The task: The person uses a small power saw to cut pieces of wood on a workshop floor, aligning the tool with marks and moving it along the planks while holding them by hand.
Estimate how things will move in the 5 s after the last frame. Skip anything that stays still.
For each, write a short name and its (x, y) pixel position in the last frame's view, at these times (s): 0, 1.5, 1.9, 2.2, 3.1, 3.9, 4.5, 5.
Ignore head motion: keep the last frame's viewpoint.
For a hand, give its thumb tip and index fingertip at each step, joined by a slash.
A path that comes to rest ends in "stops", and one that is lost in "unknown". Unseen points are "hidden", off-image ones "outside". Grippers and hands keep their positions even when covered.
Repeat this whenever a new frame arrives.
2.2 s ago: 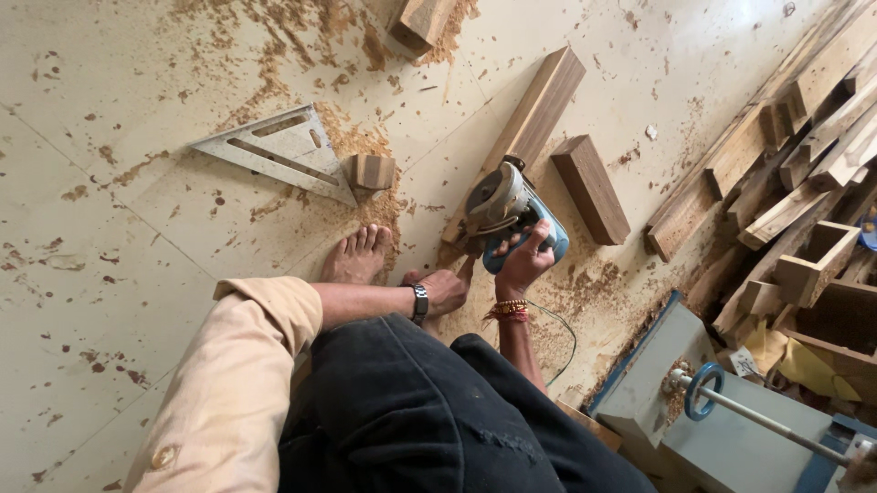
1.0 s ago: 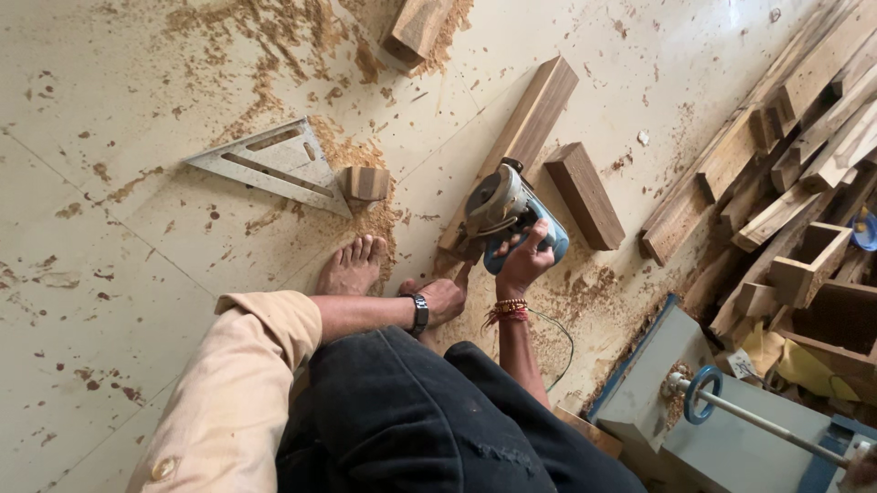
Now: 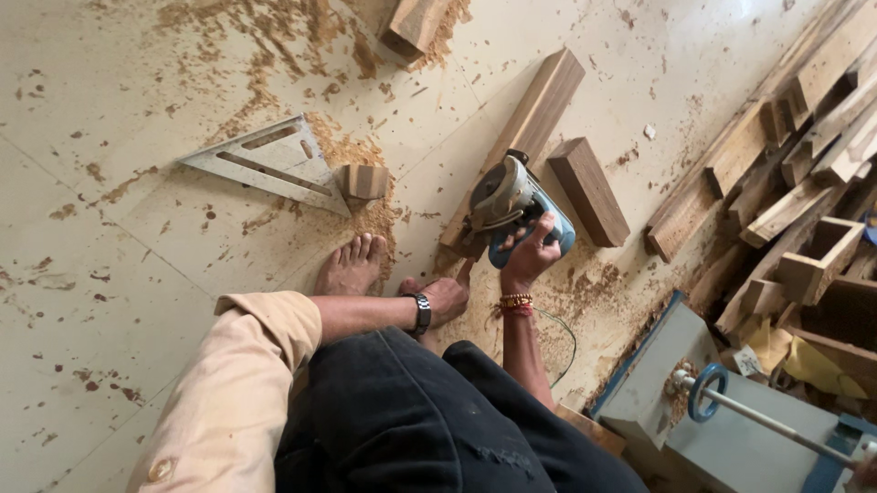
small blue circular saw: (518, 210) (528, 194) (529, 190) (532, 186) (536, 182) (544, 174) (551, 163) (557, 157)
left hand: (447, 302)/(448, 292) (456, 302)/(464, 284) (458, 300)/(465, 284) (459, 297)/(464, 281) (473, 283)/(482, 258) stops
right hand: (551, 216)/(528, 226) (564, 202)/(541, 214) (567, 197)/(543, 209) (571, 193)/(547, 206) (576, 187)/(550, 201) (584, 178)/(561, 191) (593, 167)/(569, 182) (598, 158)/(573, 174)

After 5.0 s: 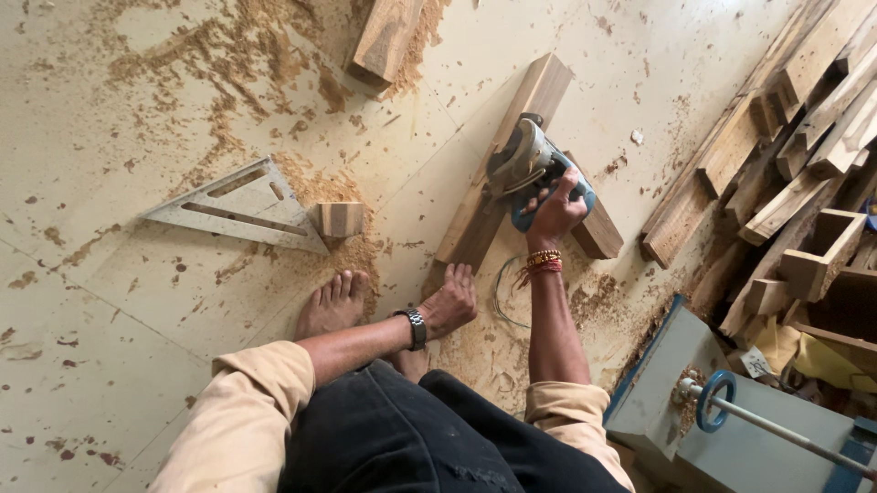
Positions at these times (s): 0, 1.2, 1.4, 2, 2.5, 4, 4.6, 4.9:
small blue circular saw: (536, 170) (547, 152) (550, 148) (561, 137) (563, 128) (575, 107) (579, 99) (580, 94)
long dark-grained wooden plank: (495, 160) (496, 159) (498, 159) (504, 157) (505, 156) (509, 155) stops
right hand: (576, 169)/(553, 186) (588, 150)/(564, 167) (590, 145)/(567, 163) (599, 131)/(577, 149) (605, 122)/(580, 142) (618, 100)/(593, 120) (622, 90)/(595, 112) (624, 85)/(597, 105)

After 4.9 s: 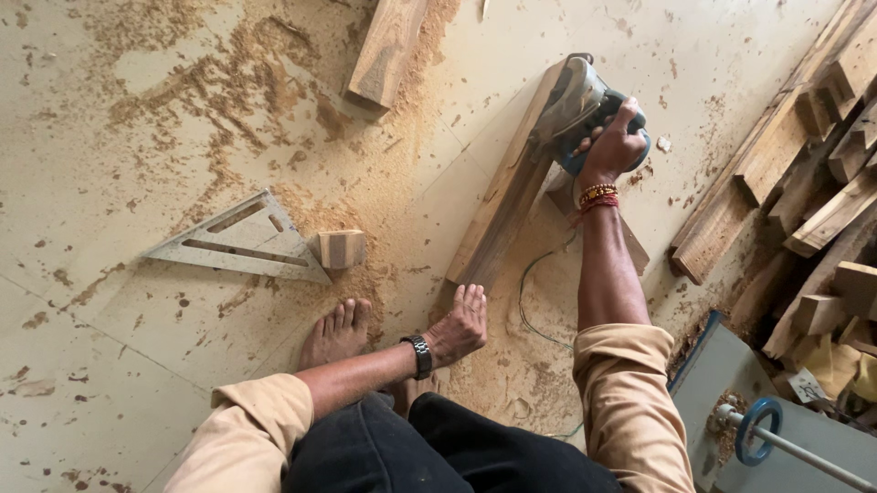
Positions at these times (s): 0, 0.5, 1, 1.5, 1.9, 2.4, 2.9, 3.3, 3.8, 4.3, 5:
small blue circular saw: (588, 111) (595, 105) (600, 97) (608, 85) (621, 70) (649, 169) (668, 221) (652, 233) (649, 232) (642, 229) (641, 227)
long dark-grained wooden plank: (518, 170) (520, 171) (520, 170) (522, 172) (518, 172) (522, 184) (520, 205) (537, 207) (526, 204) (525, 206) (536, 226)
left hand: (477, 320)/(482, 294) (476, 322)/(481, 295) (476, 314)/(483, 294) (474, 322)/(482, 295) (466, 329)/(473, 299) (487, 313)/(460, 248) (447, 269)/(466, 243) (451, 273)/(478, 253) (443, 285)/(453, 220) (439, 290)/(444, 228) (446, 290)/(467, 237)
right hand: (635, 99)/(607, 121) (643, 91)/(616, 114) (648, 82)/(619, 105) (660, 67)/(631, 91) (689, 66)/(652, 87) (741, 198)/(691, 201) (731, 283)/(699, 272) (685, 297)/(671, 286) (686, 293)/(670, 278) (683, 290)/(669, 278) (678, 291)/(670, 276)

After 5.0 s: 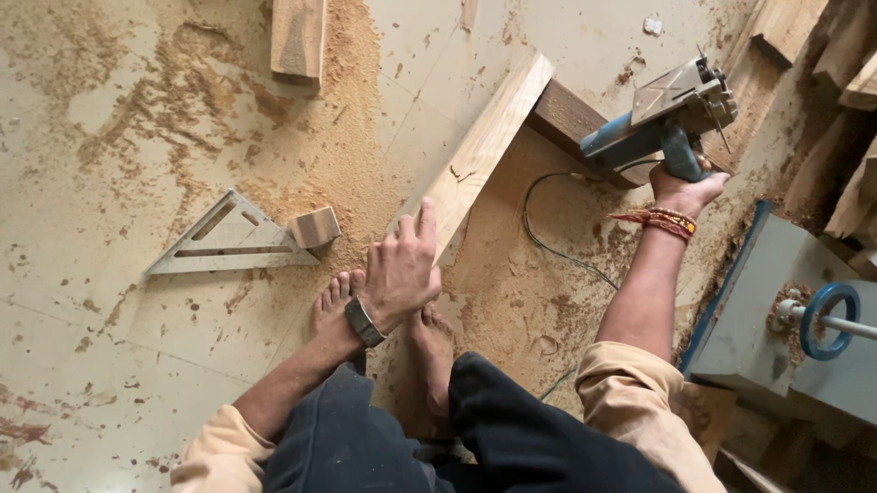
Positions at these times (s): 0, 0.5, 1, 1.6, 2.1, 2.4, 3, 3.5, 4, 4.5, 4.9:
small blue circular saw: (665, 122) (665, 125) (670, 121) (678, 108) (672, 121) (673, 117) (666, 87) (507, 173) (482, 191) (473, 197) (468, 200)
long dark-grained wooden plank: (474, 162) (474, 156) (474, 163) (494, 130) (493, 139) (484, 138) (485, 117) stops
left hand: (418, 251)/(421, 193) (409, 258)/(408, 217) (446, 262)/(425, 205) (475, 224)/(447, 174) (465, 251)/(444, 210) (441, 264)/(436, 240) (459, 277)/(469, 246) (467, 296)/(471, 268) (471, 307)/(477, 283) stops
right hand: (729, 184)/(710, 169) (732, 180)/(709, 171) (734, 183)/(713, 171) (741, 175)/(720, 161) (741, 180)/(719, 165) (745, 176)/(720, 164) (752, 124)/(717, 124) (576, 146)/(547, 169) (544, 184)/(520, 199) (514, 195)/(496, 211) (514, 194)/(498, 210)

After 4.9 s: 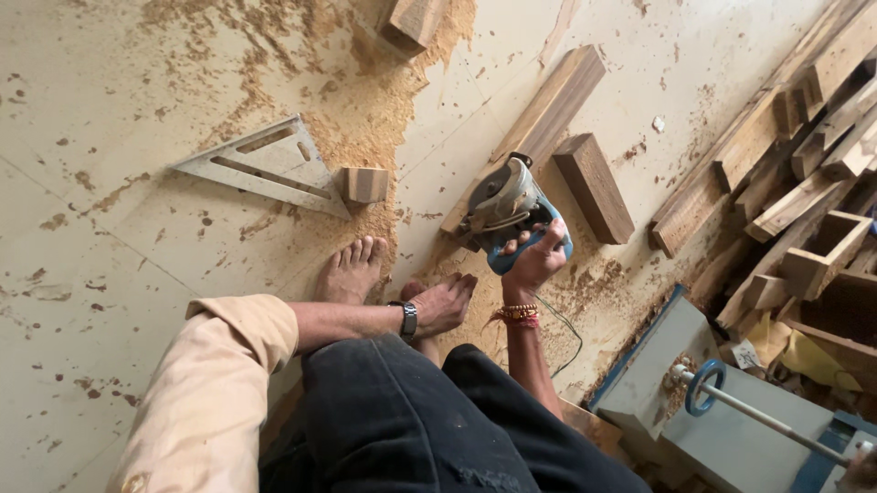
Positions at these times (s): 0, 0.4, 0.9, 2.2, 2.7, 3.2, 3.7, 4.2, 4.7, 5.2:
small blue circular saw: (515, 210) (517, 210) (514, 210) (524, 205) (529, 200) (536, 194) (540, 190) (544, 186) stops
long dark-grained wooden plank: (529, 137) (529, 137) (529, 137) (539, 139) (543, 139) (543, 135) (545, 132) stops
left hand: (457, 308)/(467, 285) (455, 305)/(466, 282) (458, 299)/(472, 271) (467, 278)/(478, 253) (471, 282)/(471, 263) (470, 277)/(470, 260) stops
right hand: (565, 221)/(537, 228) (556, 225)/(531, 231) (557, 221)/(530, 229) (568, 218)/(542, 224) (575, 217)/(548, 224) (581, 211)/(553, 218) (587, 206)/(559, 213) (591, 202)/(562, 210) stops

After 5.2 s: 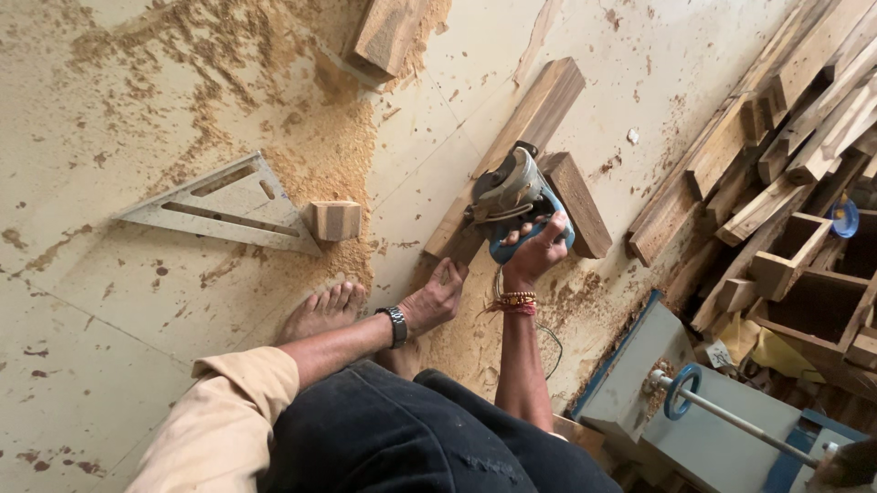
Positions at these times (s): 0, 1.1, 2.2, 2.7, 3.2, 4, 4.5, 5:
small blue circular saw: (518, 200) (522, 191) (526, 192) (527, 182) (533, 176) (537, 167) (542, 159) (549, 148)
long dark-grained wooden plank: (513, 142) (502, 145) (494, 147) (495, 146) (492, 150) (487, 158) stops
right hand: (564, 213)/(538, 221) (570, 202)/(543, 211) (558, 200)/(535, 206) (569, 193)/(542, 201) (574, 186)/(548, 195) (582, 173)/(555, 181) (586, 163)/(559, 173) (596, 149)/(569, 160)

